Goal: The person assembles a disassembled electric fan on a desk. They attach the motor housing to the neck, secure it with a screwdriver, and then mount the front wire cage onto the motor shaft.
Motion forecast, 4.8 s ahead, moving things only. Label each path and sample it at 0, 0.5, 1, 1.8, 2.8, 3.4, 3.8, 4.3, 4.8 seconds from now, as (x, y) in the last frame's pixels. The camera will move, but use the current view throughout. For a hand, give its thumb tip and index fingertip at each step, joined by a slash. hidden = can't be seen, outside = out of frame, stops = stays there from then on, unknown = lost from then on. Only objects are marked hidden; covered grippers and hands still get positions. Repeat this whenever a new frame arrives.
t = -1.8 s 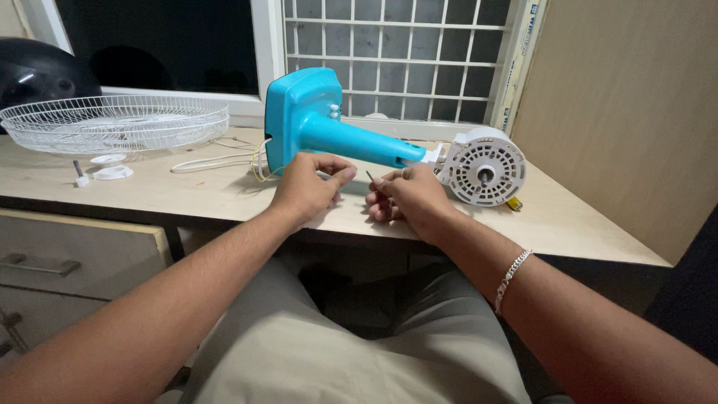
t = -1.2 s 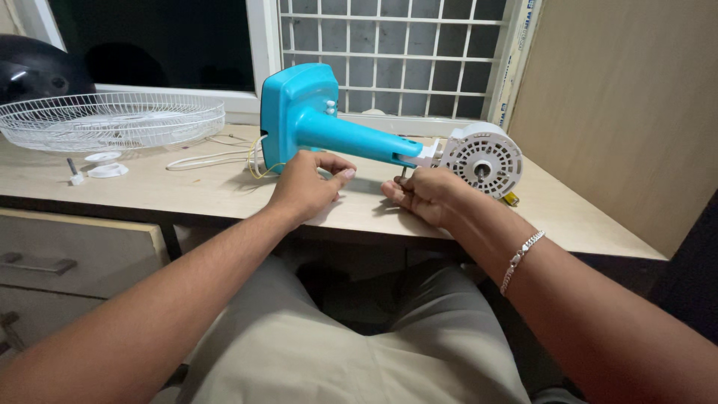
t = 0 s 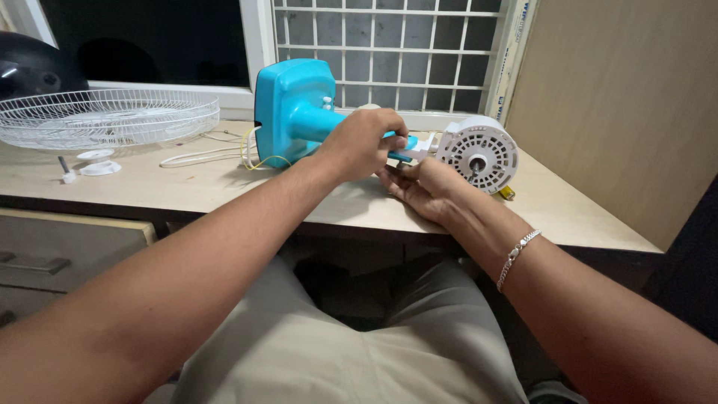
left hand: (398, 144)/(400, 140) (397, 146)/(400, 139) (399, 137)/(405, 132) (404, 128)/(411, 122) (404, 123)/(406, 122) (390, 126)/(407, 129) (416, 130)/(406, 124) (412, 133)/(400, 124) (414, 129)/(398, 123)
right hand: (401, 166)/(392, 163) (404, 166)/(398, 161) (414, 150)/(411, 158) (420, 143)/(407, 156) (420, 141)/(407, 154) stops

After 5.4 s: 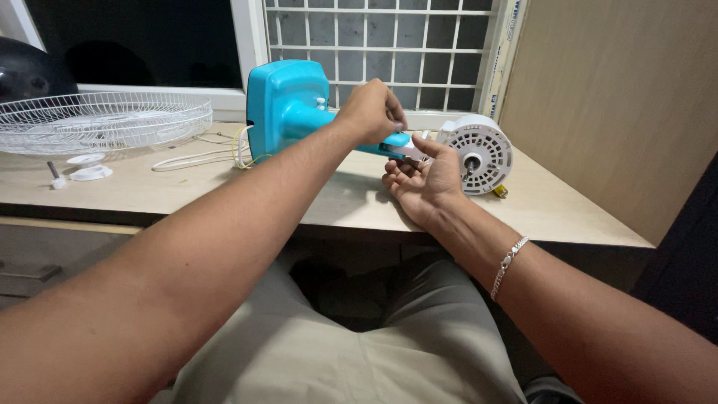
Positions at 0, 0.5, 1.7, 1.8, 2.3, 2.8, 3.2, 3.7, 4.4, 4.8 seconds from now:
screw with white wing knob: (56, 178) (56, 178) (56, 178) (56, 178) (56, 178) (56, 178) hidden hidden (369, 150) (390, 124)
left hand: (403, 127)/(400, 125) (409, 124)/(394, 122) (387, 129)/(404, 130) (382, 128)/(398, 130) (374, 130)/(398, 127) (245, 100)/(254, 93) (128, 171)/(122, 155) (75, 187)/(54, 186) (369, 138)/(366, 140) (372, 123)/(379, 139)
right hand: (417, 137)/(400, 152) (415, 138)/(399, 151) (417, 136)/(401, 149) (416, 138)/(401, 150) (416, 135)/(400, 150) (396, 160)/(403, 163) (344, 190)/(340, 197) (340, 191)/(342, 197) (377, 149)/(373, 126) (405, 133)/(399, 116)

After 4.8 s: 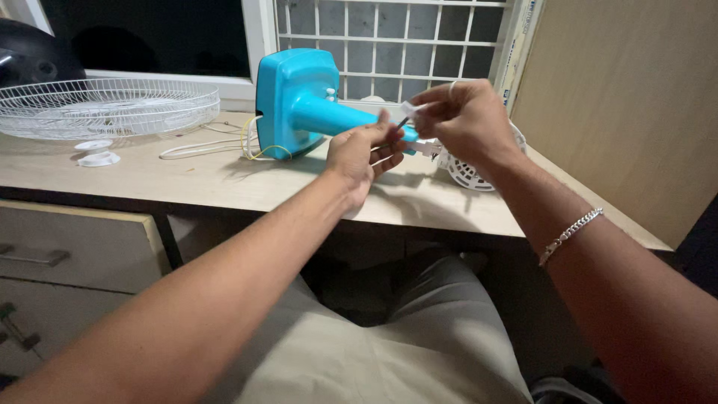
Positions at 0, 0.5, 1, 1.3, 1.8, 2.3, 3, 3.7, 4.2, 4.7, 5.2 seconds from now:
left hand: (386, 114)/(393, 131) (371, 108)/(385, 138) (373, 108)/(383, 137) (373, 109)/(383, 137) (373, 109)/(387, 137) (377, 111)/(386, 138) stops
right hand: (421, 125)/(414, 107) (416, 104)/(417, 94) (409, 111)/(406, 99) (405, 115)/(407, 105) (410, 110)/(406, 102) (398, 108)/(403, 100) (429, 78)/(433, 85) (439, 63)/(436, 77) (409, 108)/(413, 95) (393, 104)/(410, 97) (411, 107)/(413, 95)

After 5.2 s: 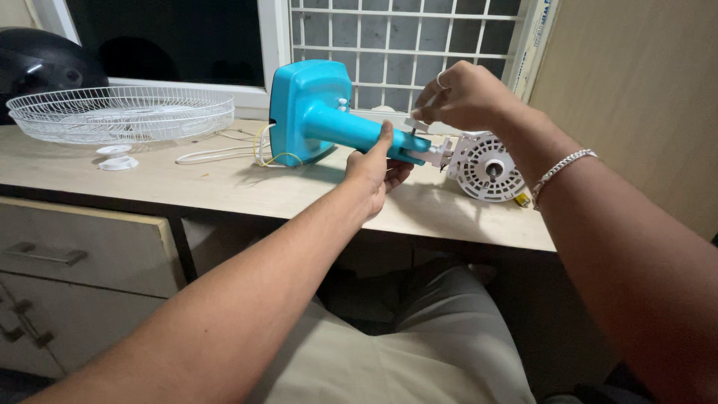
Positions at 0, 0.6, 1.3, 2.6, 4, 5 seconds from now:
right hand: (421, 118)/(424, 107) (416, 116)/(425, 116) (402, 124)/(424, 105) (407, 125)/(424, 98) (411, 124)/(420, 108) (417, 123)/(416, 110)

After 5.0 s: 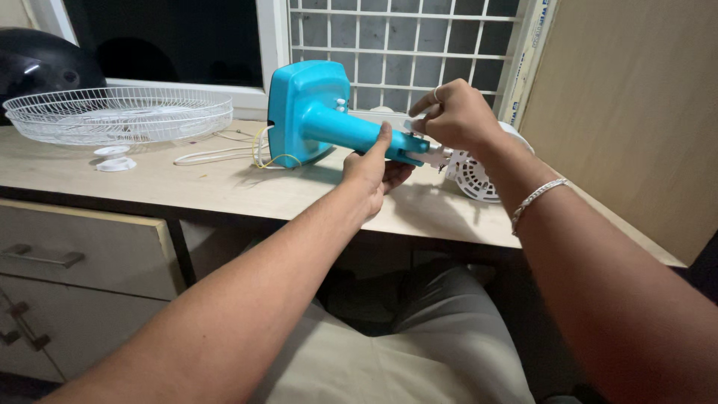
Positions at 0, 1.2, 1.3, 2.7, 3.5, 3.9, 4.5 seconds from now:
left hand: (387, 124)/(390, 147) (387, 125)/(392, 147) (388, 124)/(394, 146) (392, 134)/(399, 146) (395, 132)/(397, 145) (393, 136)/(395, 144) (397, 137)/(397, 147)
right hand: (416, 126)/(416, 113) (412, 124)/(409, 116) (415, 125)/(409, 119) (425, 142)/(421, 130) (449, 129)/(439, 101) (506, 112)/(513, 151) (516, 130)/(499, 163)

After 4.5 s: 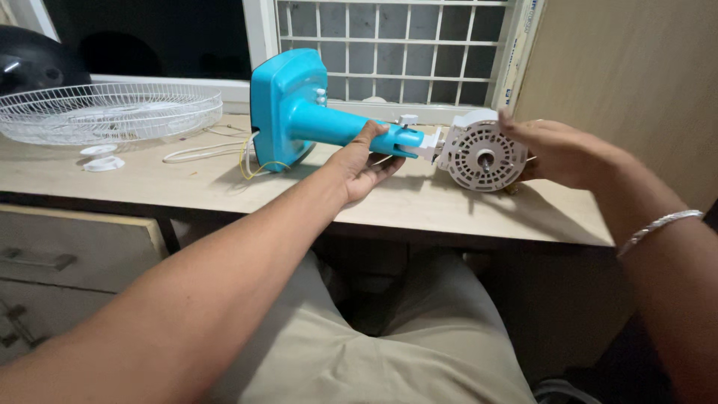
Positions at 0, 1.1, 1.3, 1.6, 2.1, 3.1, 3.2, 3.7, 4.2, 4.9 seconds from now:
turquoise fan base with neck: (304, 117) (298, 113) (296, 112) (292, 110) (294, 106) (293, 104) (294, 103) (279, 105) (273, 119) (273, 114)
white fan motor housing: (484, 153) (479, 147) (477, 147) (471, 147) (472, 142) (470, 145) (472, 145) (469, 148) (460, 154) (463, 155)
left hand: (385, 126)/(385, 136) (387, 119)/(388, 126) (386, 121)/(384, 129) (382, 118)/(380, 126) (381, 113)/(378, 116) (373, 99)/(350, 134) (378, 105)/(361, 129) (372, 110)/(354, 120) (366, 119)/(353, 127) (371, 107)/(380, 129)
right hand: (504, 114)/(488, 149) (476, 174)/(482, 106) (476, 175)/(485, 112) (461, 184)/(476, 103) (456, 160)/(469, 109) (455, 167)/(463, 110) (456, 165)/(464, 110) (457, 171)/(456, 111) (458, 184)/(445, 120) (461, 190)/(444, 122)

